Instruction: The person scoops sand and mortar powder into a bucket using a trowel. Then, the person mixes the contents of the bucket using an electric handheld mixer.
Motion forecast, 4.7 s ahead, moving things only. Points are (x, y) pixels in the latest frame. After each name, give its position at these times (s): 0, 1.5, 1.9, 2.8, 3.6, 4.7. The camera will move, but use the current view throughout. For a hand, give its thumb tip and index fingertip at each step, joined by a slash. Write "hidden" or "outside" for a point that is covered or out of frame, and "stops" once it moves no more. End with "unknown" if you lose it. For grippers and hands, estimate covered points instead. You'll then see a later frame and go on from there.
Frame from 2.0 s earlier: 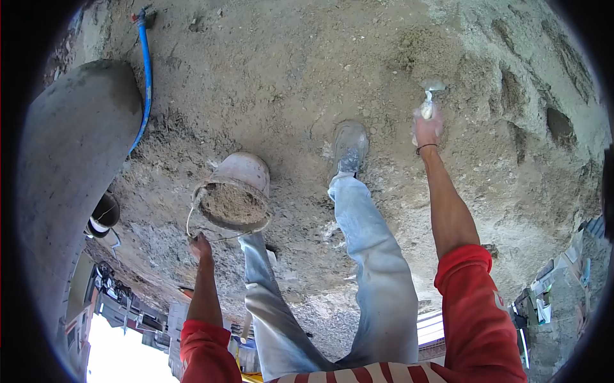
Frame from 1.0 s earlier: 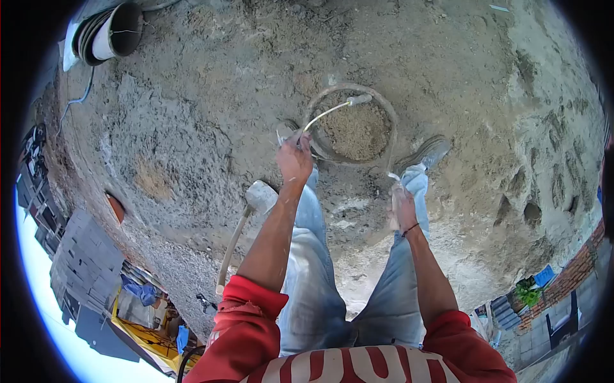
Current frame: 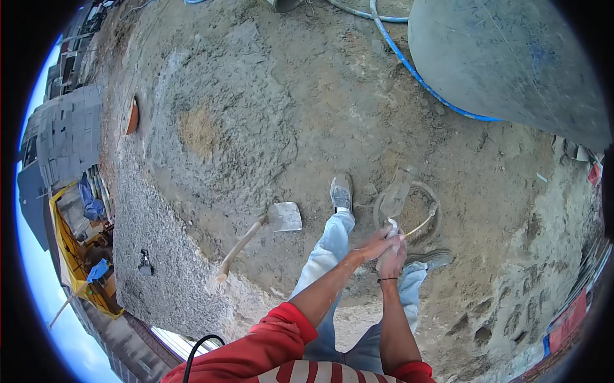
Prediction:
mortar-stained bucket of sand with yellow handle: (409, 211) (422, 175) (390, 51) outside outside outside
flat trowel with wooden handle: (394, 207) (150, 208) (137, 218) (95, 54) (106, 41) outside
left hand: (399, 231)/(399, 229) (152, 214)/(161, 222) (137, 213)/(144, 215) (94, 55)/(94, 59) (101, 43)/(101, 47) outside
right hand: (398, 235)/(394, 233) (442, 185)/(445, 194) (388, 14)/(387, 12) outside outside outside

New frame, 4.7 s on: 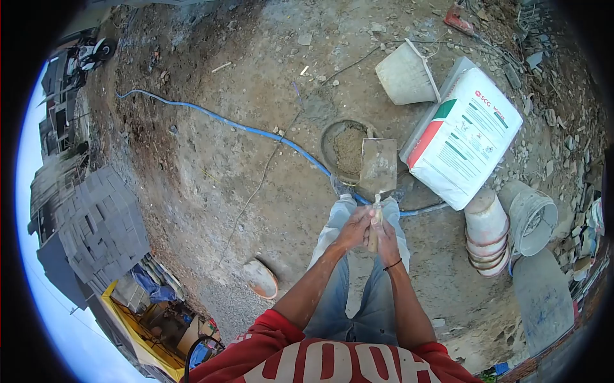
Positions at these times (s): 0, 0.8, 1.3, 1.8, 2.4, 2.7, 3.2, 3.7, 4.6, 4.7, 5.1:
flat trowel with wooden handle: (378, 177) (338, 173) (325, 127) (329, 124) (326, 121) (319, 121) (325, 149) (356, 97) (321, 109) (325, 118) (318, 108)
thin dark extension cable: (288, 129) (288, 129) (305, 118) (283, 102) (280, 109) (269, 123) (253, 135) stops
left hand: (372, 208)/(376, 208) (276, 150)/(271, 147) (297, 121)/(293, 116) (278, 104)/(274, 103) (277, 111)/(273, 109) (273, 130)/(270, 128) (306, 142)/(307, 144) (319, 146)/(320, 155) stops
right hand: (375, 216)/(368, 213) (333, 211)/(345, 201) (305, 138)/(316, 138) (314, 133)/(328, 135) (308, 133)/(318, 133) (309, 136)/(318, 135) (319, 169)/(326, 163) (370, 120)/(374, 110) (335, 104)/(333, 99) (339, 112)/(339, 108) (339, 106)/(331, 99)

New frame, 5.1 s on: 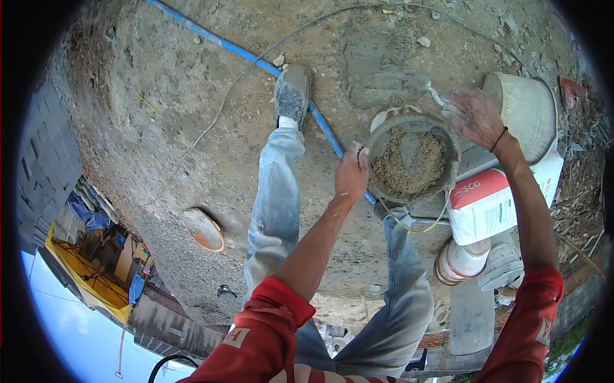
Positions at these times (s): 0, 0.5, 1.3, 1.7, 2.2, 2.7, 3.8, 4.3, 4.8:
flat trowel with wooden handle: (411, 86) (396, 48) (378, 86) (379, 93) (448, 171) (450, 58) (397, 88) (384, 93) (447, 173)
right hand: (456, 117)/(447, 93) (438, 70)/(429, 52) (407, 77)/(394, 71) (406, 79)/(396, 74) (478, 179)/(476, 164) (476, 104)/(479, 86) (430, 95)/(421, 83) (419, 83)/(412, 74) (461, 202)/(469, 190)

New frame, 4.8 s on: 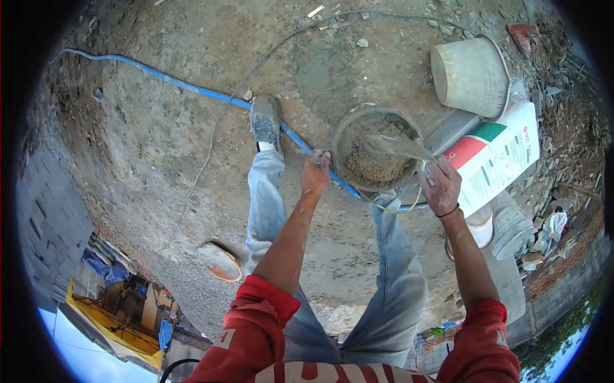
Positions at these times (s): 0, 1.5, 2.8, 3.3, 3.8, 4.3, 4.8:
flat trowel with wooden handle: (404, 149) (489, 197) (494, 189) stops
empty white plastic bucket: (471, 77) (471, 77) (480, 76) (461, 273) (428, 248) stops
left hand: (330, 148)/(324, 150) (415, 225)/(408, 194) (373, 152)/(369, 140) (394, 119)/(384, 109) (344, 172)/(306, 144) unknown
right hand: (421, 170)/(424, 157) (480, 219)/(482, 216) (491, 99)/(486, 97) (440, 309)/(440, 302) (401, 256)/(399, 250) (538, 172)/(536, 171) (529, 8)/(524, 7)

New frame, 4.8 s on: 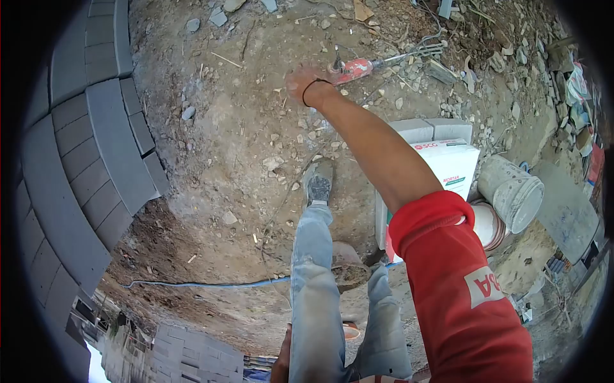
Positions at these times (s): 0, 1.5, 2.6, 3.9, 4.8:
red electric handheld mixer: (353, 70) (440, 319) (312, 368) (393, 361) (355, 328)
left hand: (294, 328)/(296, 321) (378, 372)/(363, 363) (321, 373)/(324, 361) (389, 356)/(392, 345) (350, 319)/(357, 317)
right hand: (293, 79)/(293, 73) (421, 349)/(425, 336) (369, 290)/(345, 274) (397, 368)/(403, 361) (362, 339)/(365, 333)

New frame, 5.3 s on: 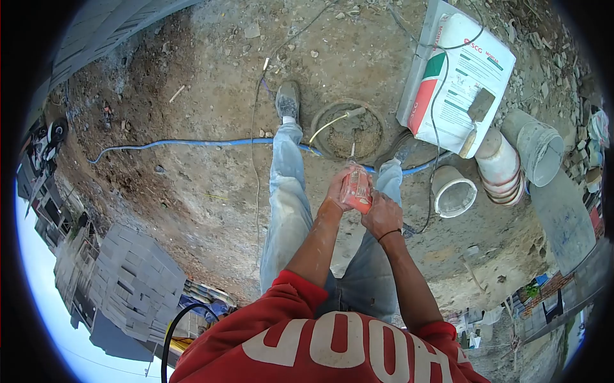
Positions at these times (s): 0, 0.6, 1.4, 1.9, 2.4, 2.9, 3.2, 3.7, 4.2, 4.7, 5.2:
red electric handheld mixer: (356, 188) (350, 189) (351, 185) (351, 181) (356, 177) (358, 176) (360, 177) (363, 184) (353, 187) (349, 183) (350, 177)
left hand: (351, 165)/(362, 166) (345, 165)/(357, 168) (344, 161)/(356, 163) (342, 157)/(353, 157) (347, 152)/(358, 153) (349, 149)/(360, 152) (351, 151)/(361, 154) (354, 160)/(365, 161) (343, 164)/(357, 166) (340, 158)/(353, 160) (340, 152)/(353, 154)
right hand: (369, 209)/(373, 188) (364, 210)/(368, 199) (364, 205)/(370, 192) (361, 202)/(369, 188) (366, 196)/(374, 179) (373, 195)/(379, 183) (375, 196)/(380, 186) (377, 200)/(382, 191) (366, 204)/(371, 192) (364, 200)/(369, 187) (364, 193)/(369, 182)

